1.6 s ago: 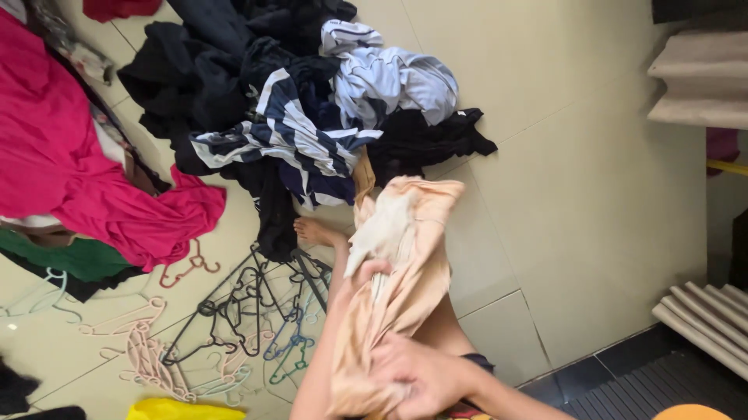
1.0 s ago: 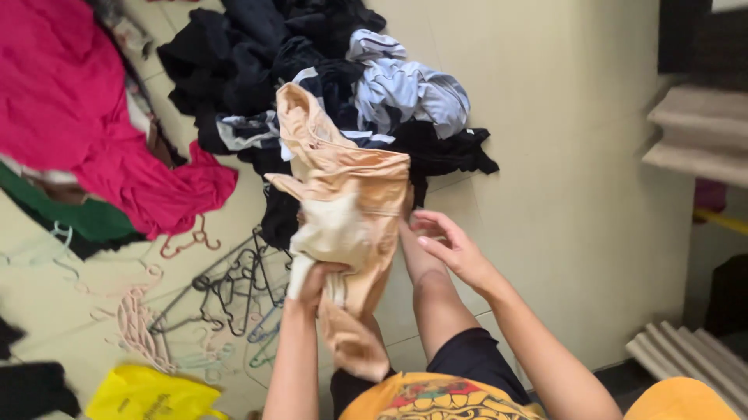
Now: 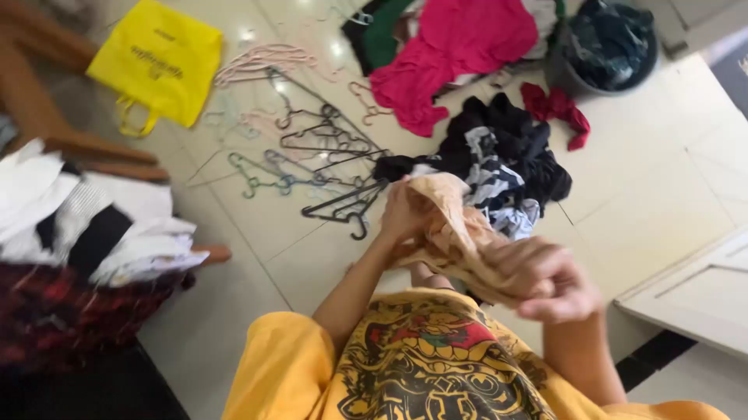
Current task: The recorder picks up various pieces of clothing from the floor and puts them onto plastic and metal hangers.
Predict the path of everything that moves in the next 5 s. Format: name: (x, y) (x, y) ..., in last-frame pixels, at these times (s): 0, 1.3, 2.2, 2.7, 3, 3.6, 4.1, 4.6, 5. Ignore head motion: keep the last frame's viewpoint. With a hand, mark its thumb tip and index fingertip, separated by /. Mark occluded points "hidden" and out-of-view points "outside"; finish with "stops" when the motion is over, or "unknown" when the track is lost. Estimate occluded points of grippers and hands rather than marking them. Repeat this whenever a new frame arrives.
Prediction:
beige shorts: (456, 233) (352, 125) (435, 269) (386, 302) (374, 304) (331, 331) (281, 334) (294, 315) (326, 289)
right hand: (520, 311)/(523, 304) (596, 106)/(605, 81) (626, 212)/(649, 210) (559, 239)/(551, 227) (539, 243)/(528, 221) (499, 281)/(485, 265) (444, 290)/(436, 268) (445, 272)/(432, 256) (407, 299)/(398, 274)

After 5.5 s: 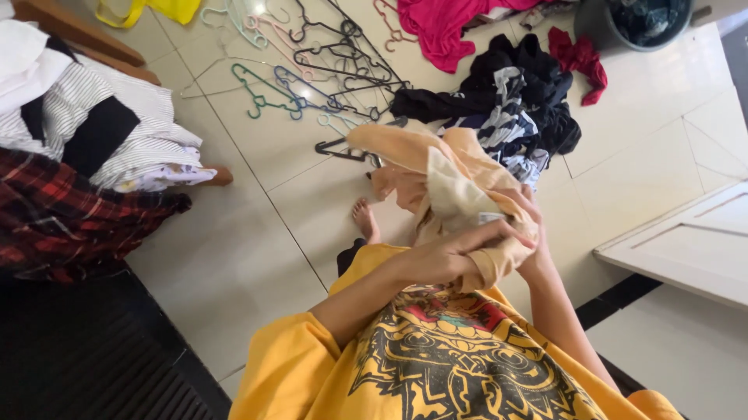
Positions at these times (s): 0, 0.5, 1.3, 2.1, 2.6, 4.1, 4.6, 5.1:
beige shorts: (450, 198) (584, 260) (683, 228) outside outside (625, 34) stops
black T-shirt with grey print: hidden hidden hidden hidden hidden (553, 94) (553, 94) (571, 109)
navy and white striped garment: (506, 111) (506, 111) (506, 111) (506, 111) (506, 111) (505, 114) (570, 151) (587, 158)
black garment with white drawstring: (532, 70) (532, 70) (532, 70) (532, 70) (532, 70) (585, 61) (592, 51) (592, 51)
left hand: (495, 258)/(522, 238) (485, 234)/(512, 155) (619, 204)/(627, 204) outside (680, 69)/(670, 65) (513, 148)/(511, 143) (575, 154)/(558, 159) (594, 162)/(575, 167)
right hand: (485, 223)/(495, 190) (606, 243)/(600, 238) (703, 281)/outside (746, 130)/outside outside (591, 86)/(595, 76) (545, 136)/(542, 110) (588, 127)/(581, 129)

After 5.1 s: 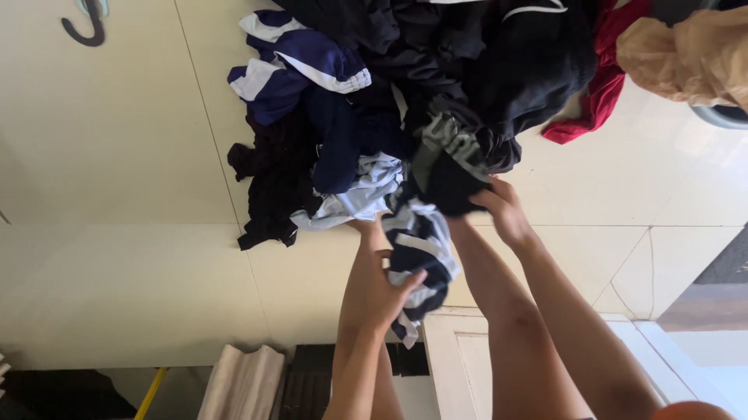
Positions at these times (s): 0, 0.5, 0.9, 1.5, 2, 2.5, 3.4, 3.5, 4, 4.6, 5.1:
black T-shirt with grey print: (450, 157) (567, 313) outside hidden hidden hidden hidden hidden hidden hidden hidden
navy and white striped garment: (418, 257) (354, 180) (414, 129) stops
left hand: (423, 271)/(401, 252) (389, 262)/(355, 223) (416, 416)/(403, 381) unknown
right hand: (478, 198)/(471, 190) (641, 315)/(580, 285) outside unknown

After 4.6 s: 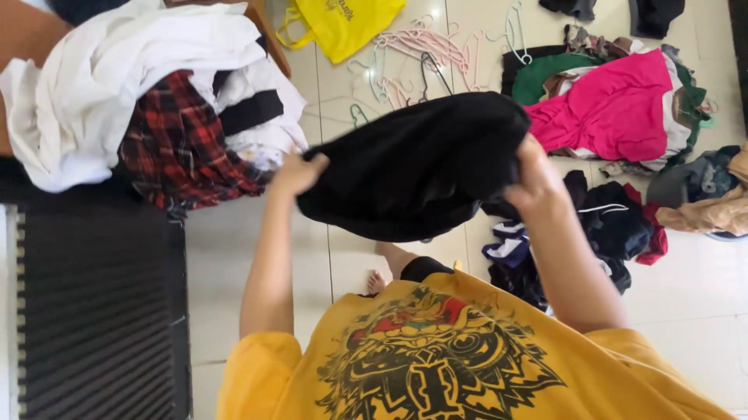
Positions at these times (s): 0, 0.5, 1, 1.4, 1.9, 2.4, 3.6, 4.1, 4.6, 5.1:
black T-shirt with grey print: (415, 163) (421, 66) (336, 71) (345, 51) outside (409, 49) (402, 33) outside (298, 42) (330, 85)
left hand: (325, 158)/(303, 148) (340, 95)/(352, 65) (390, 12)/(392, 0) outside outside (338, 31)/(334, 40) (356, 18)/outside outside (313, 0)/outside (336, 98)/(353, 122)
right hand: (503, 132)/(493, 119) (458, 84)/(462, 66) (374, 83)/(391, 75) (349, 78)/(358, 50) (376, 64)/(382, 49) (469, 32)/(444, 12) (459, 53)/(490, 23) (336, 90)/(356, 56) (313, 71)/(323, 59) (355, 36)/(385, 19)

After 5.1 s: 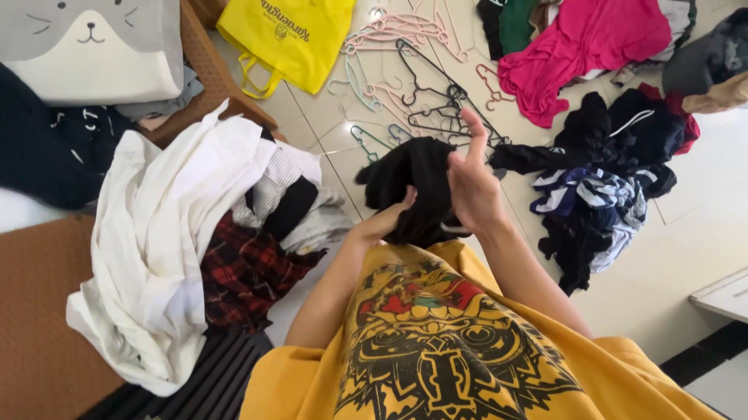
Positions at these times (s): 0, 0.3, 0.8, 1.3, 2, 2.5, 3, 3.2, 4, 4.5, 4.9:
black T-shirt with grey print: (415, 187) (404, 134) (351, 90) (340, 132) (333, 49) outside outside outside outside outside outside
pale blue plastic hanger: (356, 84) (356, 84) (356, 84) (357, 67) (390, 43) outside outside outside outside outside outside
left hand: (413, 187)/(428, 193) (394, 152)/(380, 141) (362, 125)/(354, 115) (345, 160)/(342, 159) (333, 77)/(320, 67) outside outside outside outside outside outside
right hand: (458, 156)/(468, 113) (406, 138)/(397, 120) (365, 75)/(365, 78) (353, 86)/(348, 80) (400, 31)/(409, 28) outside outside outside outside outside outside

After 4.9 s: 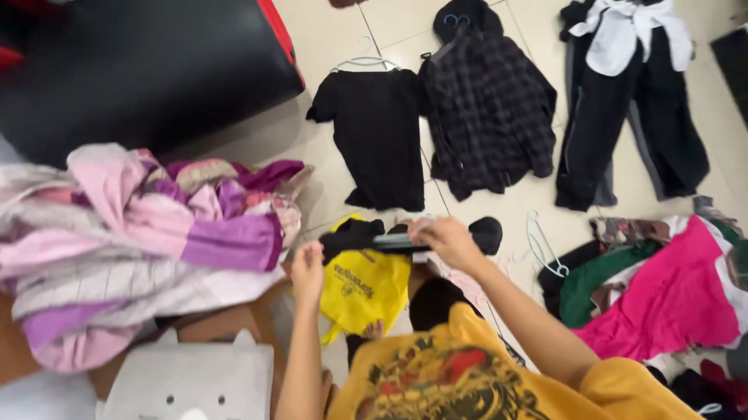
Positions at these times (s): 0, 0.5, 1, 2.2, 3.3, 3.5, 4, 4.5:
black T-shirt with grey print: (374, 239) (376, 123) (380, 141) (380, 141) (380, 141) (380, 141) hidden hidden
pale blue plastic hanger: (403, 241) (383, 86) (363, 25) hidden hidden hidden hidden hidden
left hand: (316, 245)/(317, 244) (339, 172)/(340, 173) (353, 172)/(355, 173) (526, 367)/(517, 367) outside outside outside outside
right hand: (419, 235)/(416, 236) (383, 80)/(384, 85) (418, 61)/(422, 53) outside outside outside outside outside

